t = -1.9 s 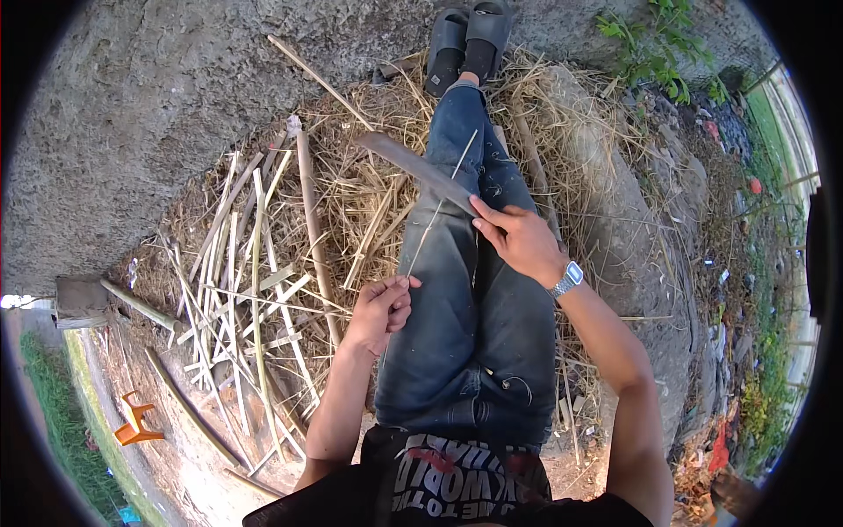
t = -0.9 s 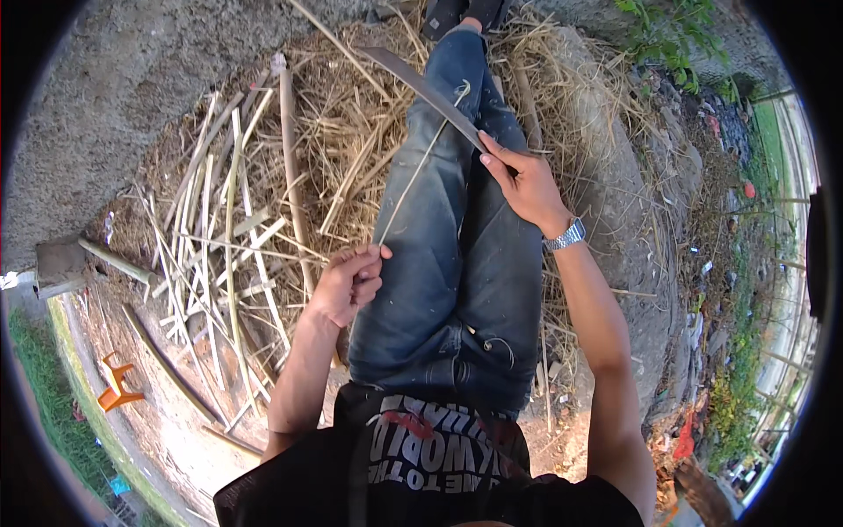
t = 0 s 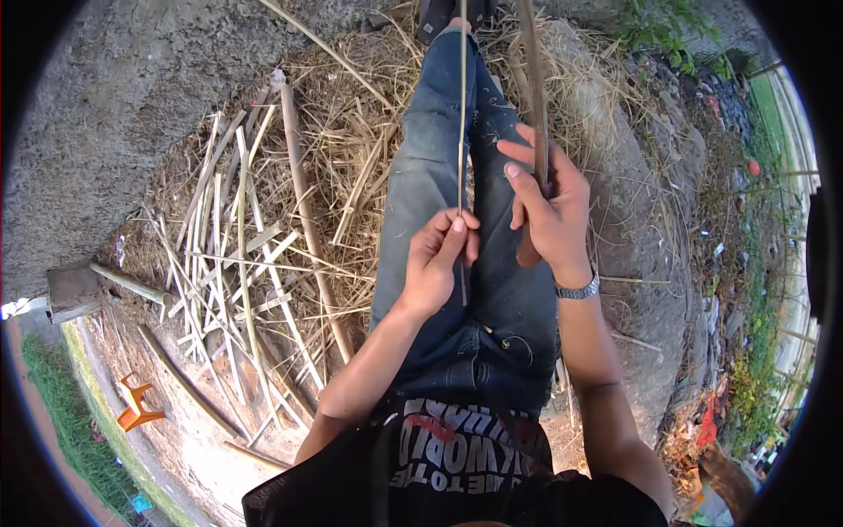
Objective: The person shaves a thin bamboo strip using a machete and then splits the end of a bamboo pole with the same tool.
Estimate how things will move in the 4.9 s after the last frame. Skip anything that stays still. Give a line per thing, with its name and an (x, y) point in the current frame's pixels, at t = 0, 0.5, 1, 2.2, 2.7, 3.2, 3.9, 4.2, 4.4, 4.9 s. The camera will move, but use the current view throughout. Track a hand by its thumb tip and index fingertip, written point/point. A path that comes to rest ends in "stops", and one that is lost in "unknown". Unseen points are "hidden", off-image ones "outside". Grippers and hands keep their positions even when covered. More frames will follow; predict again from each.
machete with wooden handle: (540, 125) (601, 64) (630, 49) (630, 42) (571, 63) (552, 65) (429, 173) (434, 153) (413, 189) (418, 166)
thin bamboo strip: (462, 145) (460, 168) (456, 171) (429, 178) (438, 185) (468, 173) (413, 213) (407, 216) (406, 219) (399, 227)
left hand: (459, 218)/(473, 223) (396, 273)/(413, 274) (389, 277)/(405, 279) (369, 281)/(383, 280) (378, 279)/(393, 280) (431, 230)/(444, 222) (408, 219)/(412, 212) (406, 215)/(417, 220) stops
right hand: (513, 163)/(522, 128) (556, 64)/(573, 40) (578, 51)/(598, 23) (573, 75)/(595, 49) (530, 99)/(542, 71) (497, 123)/(518, 83) (468, 218)/(461, 186) (472, 198)/(462, 172) (465, 224)/(450, 198) (463, 201)/(450, 177)

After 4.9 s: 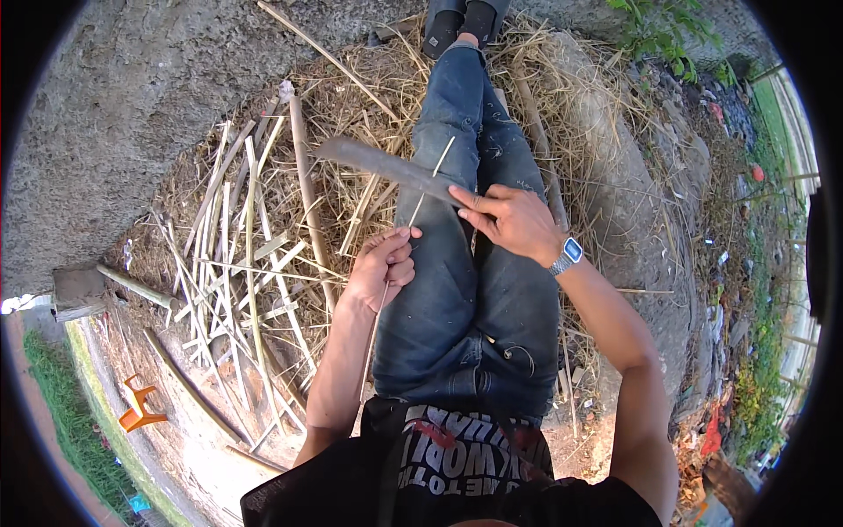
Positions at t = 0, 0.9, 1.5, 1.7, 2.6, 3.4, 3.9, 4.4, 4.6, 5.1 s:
machete with wooden handle: (421, 180) (493, 109) (503, 121) (504, 123) (479, 153) (431, 187) (419, 210) (410, 240) (449, 153) (440, 159)
thin bamboo strip: (403, 240) (389, 245) (304, 112) (340, 164) (372, 191) (439, 152) (438, 151) (438, 147) (437, 163) (428, 171)
left hand: (404, 232)/(415, 232) (385, 239)/(398, 244) (333, 131)/(353, 117) (344, 159)/(359, 149) (299, 151)/(293, 140) (412, 231)/(425, 231) (418, 231)/(430, 237) (414, 251)/(424, 247) (405, 267)/(417, 265) (395, 265)/(408, 266)
right hand: (465, 215)/(453, 191) (506, 159)/(505, 130) (454, 209)/(492, 128) (488, 212)/(507, 147) (494, 239)/(495, 188) (479, 232)/(475, 193) (467, 248)/(453, 221) (466, 261)/(447, 235) (484, 194)/(472, 169) (478, 197)/(466, 175)

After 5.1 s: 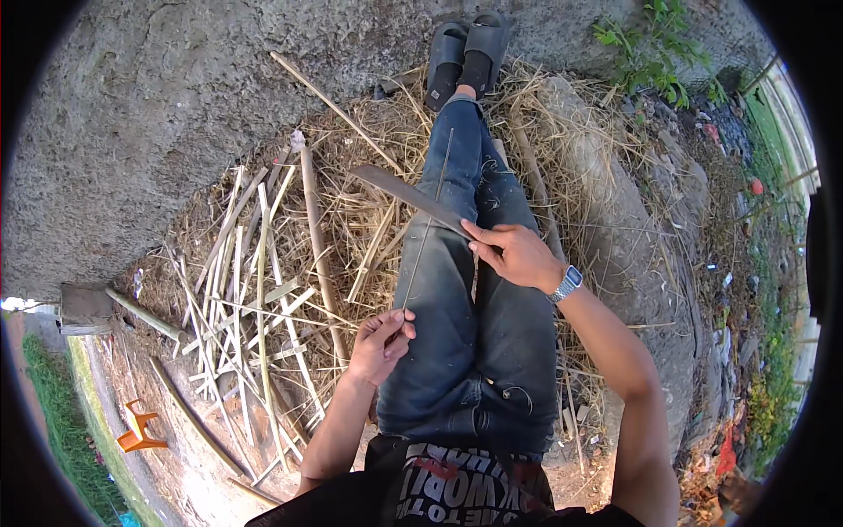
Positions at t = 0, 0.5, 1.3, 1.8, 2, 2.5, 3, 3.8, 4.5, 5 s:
machete with wooden handle: (439, 212) (442, 216) (449, 204) (517, 155) (577, 177) (583, 176) (504, 211) (477, 226) (426, 274) (427, 281)
thin bamboo strip: (428, 224) (434, 222) (446, 217) (438, 239) (442, 217) (558, 178) (367, 180) (402, 266) (407, 261) (411, 270)
left hand: (398, 312)/(410, 313) (402, 313)/(414, 313) (403, 311)/(413, 310) (384, 347)/(392, 348) (404, 338)/(414, 334) (494, 318)/(500, 312) (445, 244)/(460, 236) (409, 270)/(414, 260) (403, 273)/(406, 274) (406, 279)/(403, 276)
right hand: (475, 247)/(463, 226) (478, 251)/(467, 228) (483, 239)/(471, 217) (523, 185)/(525, 165) (557, 194)/(560, 175) (531, 234)/(556, 168) (482, 287)/(501, 226) (510, 282)/(502, 242) (448, 306)/(450, 271) (455, 314)/(448, 282)

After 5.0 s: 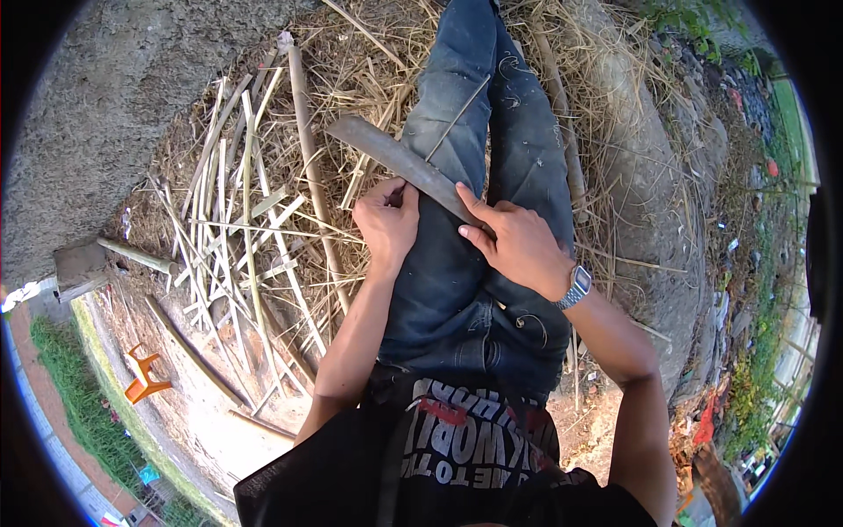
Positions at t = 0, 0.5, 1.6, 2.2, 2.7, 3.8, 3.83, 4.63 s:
machete with wooden handle: (435, 184) (431, 164) (425, 168) (444, 131) (463, 100) (446, 114) (459, 95) (548, 74)
thin bamboo strip: (415, 171) (416, 163) (417, 167) (429, 176) (431, 184) (409, 187) (410, 187) (187, 135)
left hand: (408, 182)/(405, 179) (408, 172)/(413, 177) (417, 172)/(423, 173) (422, 179)/(432, 180) (425, 188)/(438, 182) (400, 201)/(413, 188) (401, 201)/(413, 188) (210, 142)/(219, 119)
right hand: (467, 225)/(460, 186) (474, 202)/(461, 175) (480, 207)/(466, 172) (490, 188)/(475, 152) (514, 152)/(501, 116) (510, 173)/(497, 134) (513, 169)/(501, 129) (520, 133)/(543, 69)

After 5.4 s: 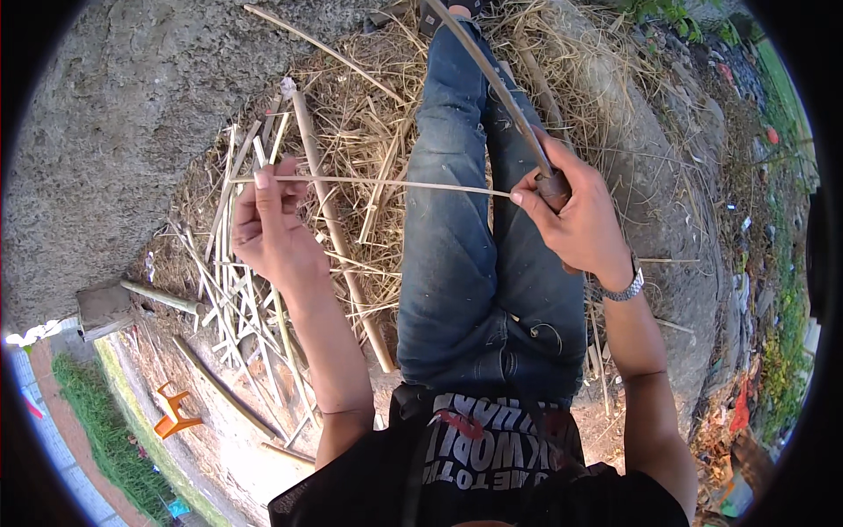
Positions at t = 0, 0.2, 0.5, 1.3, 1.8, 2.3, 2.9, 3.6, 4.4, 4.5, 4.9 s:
machete with wooden handle: (516, 116) (522, 120) (529, 106) (511, 123) (502, 111) (391, 193) (488, 66) (517, 107) (448, 116) (428, 164) (477, 117)
thin bamboo strip: (375, 182) (380, 183) (386, 185) (399, 190) (288, 200) (368, 230) (391, 230) (390, 215) (459, 160) (461, 154) (469, 173)
left hand: (264, 179)/(274, 169) (260, 181)/(270, 171) (251, 195)/(262, 183) (308, 188)/(309, 170) (207, 209)/(221, 182) (376, 186)/(397, 181) (379, 207)/(404, 222) (381, 206)/(384, 193) (415, 229)/(436, 221) (421, 225)/(443, 222) (420, 262)/(441, 245)
right hand: (522, 190)/(526, 125) (526, 187)/(530, 120) (541, 182)/(544, 116) (534, 201)/(535, 154) (518, 188)/(517, 139) (486, 239)/(467, 197) (521, 136)/(514, 98) (483, 194)/(506, 114) (504, 199)/(499, 148) (494, 224)/(483, 186) (521, 188)/(511, 152)

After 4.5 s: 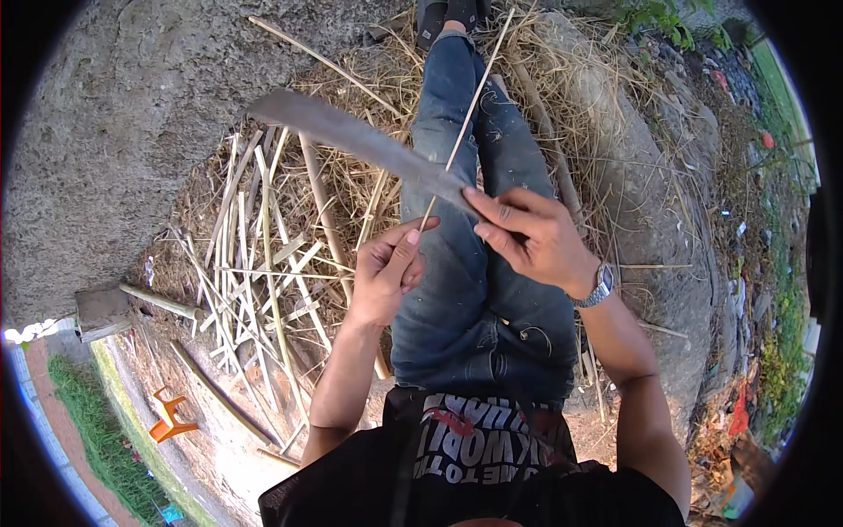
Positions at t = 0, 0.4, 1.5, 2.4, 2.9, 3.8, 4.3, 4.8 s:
machete with wooden handle: (419, 171) (465, 127) (551, 104) (481, 126) (419, 236) (563, 122) (513, 144) (493, 166)
thin bamboo strip: (450, 162) (458, 180) (492, 203) (460, 222) (453, 194) (456, 194) (462, 183) (415, 210)
left hand: (413, 229)/(434, 226) (413, 264)/(433, 249) (441, 307)/(451, 286) (440, 271)/(457, 250) (428, 263)/(449, 250) (437, 262)/(460, 254) (450, 247)/(476, 241) (440, 223)/(447, 212)
right hand: (481, 227)/(470, 191) (508, 193)/(498, 160) (516, 147)/(545, 86) (509, 199)/(501, 161) (490, 251)/(466, 227) (546, 165)/(549, 129) (495, 226)/(514, 159) (479, 263)/(502, 190)

